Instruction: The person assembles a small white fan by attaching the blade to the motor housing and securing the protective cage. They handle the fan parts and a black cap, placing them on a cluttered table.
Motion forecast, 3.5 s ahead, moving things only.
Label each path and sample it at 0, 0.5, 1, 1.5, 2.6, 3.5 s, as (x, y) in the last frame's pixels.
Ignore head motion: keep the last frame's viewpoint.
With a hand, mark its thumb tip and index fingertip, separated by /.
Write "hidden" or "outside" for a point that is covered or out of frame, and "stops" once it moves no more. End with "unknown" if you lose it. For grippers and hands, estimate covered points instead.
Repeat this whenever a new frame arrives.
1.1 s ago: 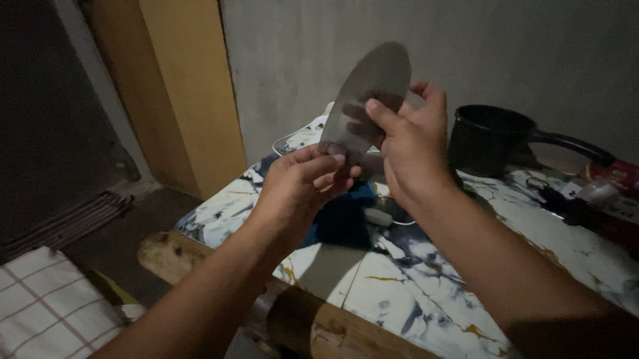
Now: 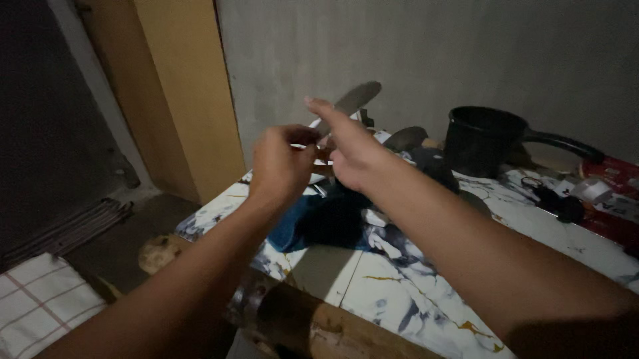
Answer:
translucent gray fan blade: (345, 108) (338, 127) (294, 147) (332, 134) (271, 211) (271, 211)
white plastic fan part with holes: hidden hidden hidden hidden (315, 146) (330, 96)
left hand: (309, 150)/(316, 138) (324, 153)/(303, 140) (270, 152)/(272, 160) (310, 149)/(319, 149) (283, 158)/(264, 172) (326, 136)/(315, 133)
right hand: (312, 106)/(316, 121) (327, 125)/(310, 147) (369, 138)/(361, 148) (358, 129)/(359, 124) (323, 144)/(329, 146) (325, 102)/(324, 107)

